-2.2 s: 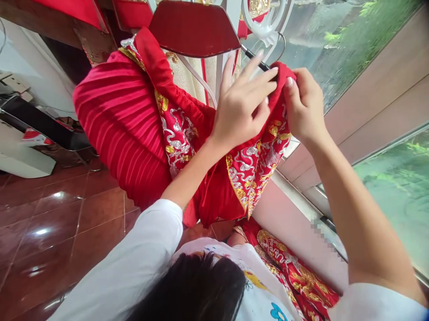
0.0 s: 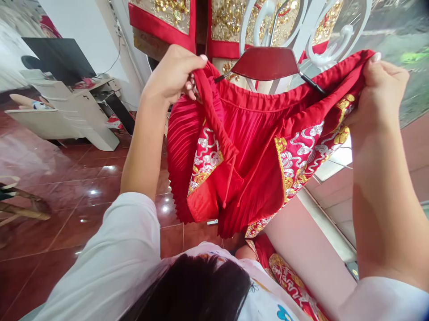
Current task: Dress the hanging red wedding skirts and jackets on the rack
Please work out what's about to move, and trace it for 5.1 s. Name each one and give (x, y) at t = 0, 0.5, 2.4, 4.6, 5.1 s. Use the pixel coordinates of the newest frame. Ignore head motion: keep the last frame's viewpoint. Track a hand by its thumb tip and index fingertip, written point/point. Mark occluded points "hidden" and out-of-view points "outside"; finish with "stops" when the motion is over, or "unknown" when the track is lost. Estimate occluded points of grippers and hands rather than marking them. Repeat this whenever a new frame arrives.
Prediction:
red pleated embroidered wedding skirt: (245, 147) (255, 141) (232, 148) (238, 135) (230, 137)
left hand: (209, 62)/(200, 81) (210, 59)/(204, 82) (204, 124)/(182, 98) (316, 81)/(314, 96) unknown
right hand: (369, 38)/(366, 80) (395, 47)/(363, 74) (288, 114)/(307, 92) unknown

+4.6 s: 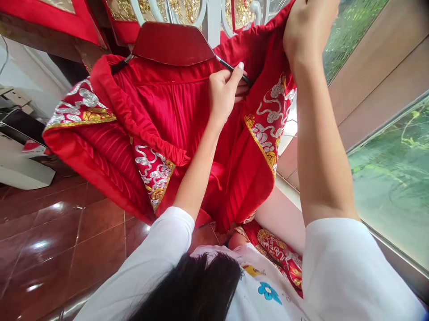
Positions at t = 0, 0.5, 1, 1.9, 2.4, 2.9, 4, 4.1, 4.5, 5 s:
red pleated embroidered wedding skirt: (184, 134) (169, 138) (165, 141) (179, 146) (182, 147) (192, 146) (187, 146) stops

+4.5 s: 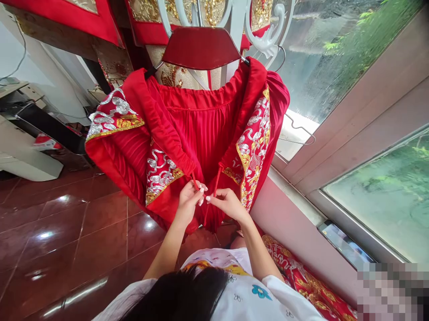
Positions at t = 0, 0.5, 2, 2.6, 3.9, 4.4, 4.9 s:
red pleated embroidered wedding skirt: (198, 147) (199, 146) (199, 146) (199, 147) (201, 150) (200, 148) (206, 153)
left hand: (206, 189)/(200, 189) (202, 199)/(198, 197) (207, 196)/(204, 203) (207, 190)/(205, 178) (179, 185)/(182, 196) unknown
right hand: (205, 200)/(214, 207) (215, 200)/(209, 188) (216, 198)/(216, 188) (229, 183)/(224, 184) (233, 187)/(223, 185) (309, 143)/(301, 143) (321, 112)/(317, 110)

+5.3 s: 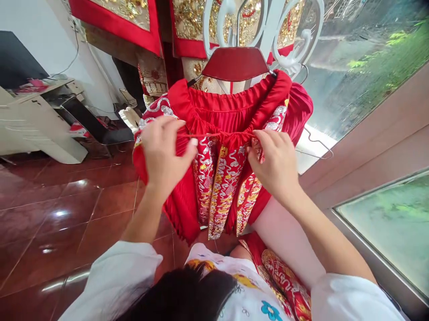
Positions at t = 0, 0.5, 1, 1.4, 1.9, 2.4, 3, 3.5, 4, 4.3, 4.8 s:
left hand: (190, 143)/(182, 123) (218, 147)/(212, 142) (222, 124)/(209, 125) (185, 110)/(170, 108) (200, 97)/(199, 89) (244, 104)/(244, 103) (237, 113)/(236, 117) (235, 118)/(234, 119) (229, 121)/(227, 121) (232, 115)/(222, 112) (213, 126)/(211, 124)
right hand: (255, 146)/(253, 132) (251, 140)/(245, 143) (260, 135)/(267, 143) (282, 115)/(284, 128) (259, 136)/(247, 131) (234, 104)/(232, 106) (239, 108)/(232, 109) (242, 118)/(240, 121) (252, 113)/(253, 119) (253, 116)/(257, 121) (260, 126)/(262, 127)

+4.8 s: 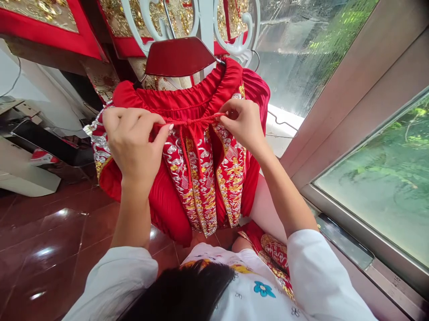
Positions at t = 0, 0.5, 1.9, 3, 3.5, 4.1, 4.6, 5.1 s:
left hand: (170, 126)/(167, 125) (191, 120)/(194, 106) (157, 127)/(158, 130) (147, 129)/(150, 140) (200, 173)/(180, 159) (223, 203)/(220, 195) (199, 180)/(180, 173) (198, 171)/(194, 166)
right hand: (221, 118)/(222, 119) (206, 87)/(200, 87) (219, 119)/(218, 117) (227, 122)/(229, 130) (212, 164)/(206, 151) (218, 180)/(214, 173) (236, 172)/(234, 168) (237, 173)/(234, 171)

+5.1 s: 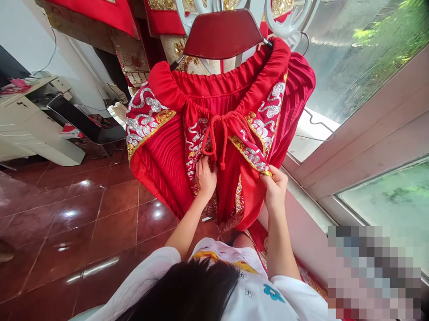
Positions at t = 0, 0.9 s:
left hand: (214, 165)/(210, 159) (209, 194)/(208, 197)
right hand: (260, 174)/(256, 171) (208, 202)/(211, 203)

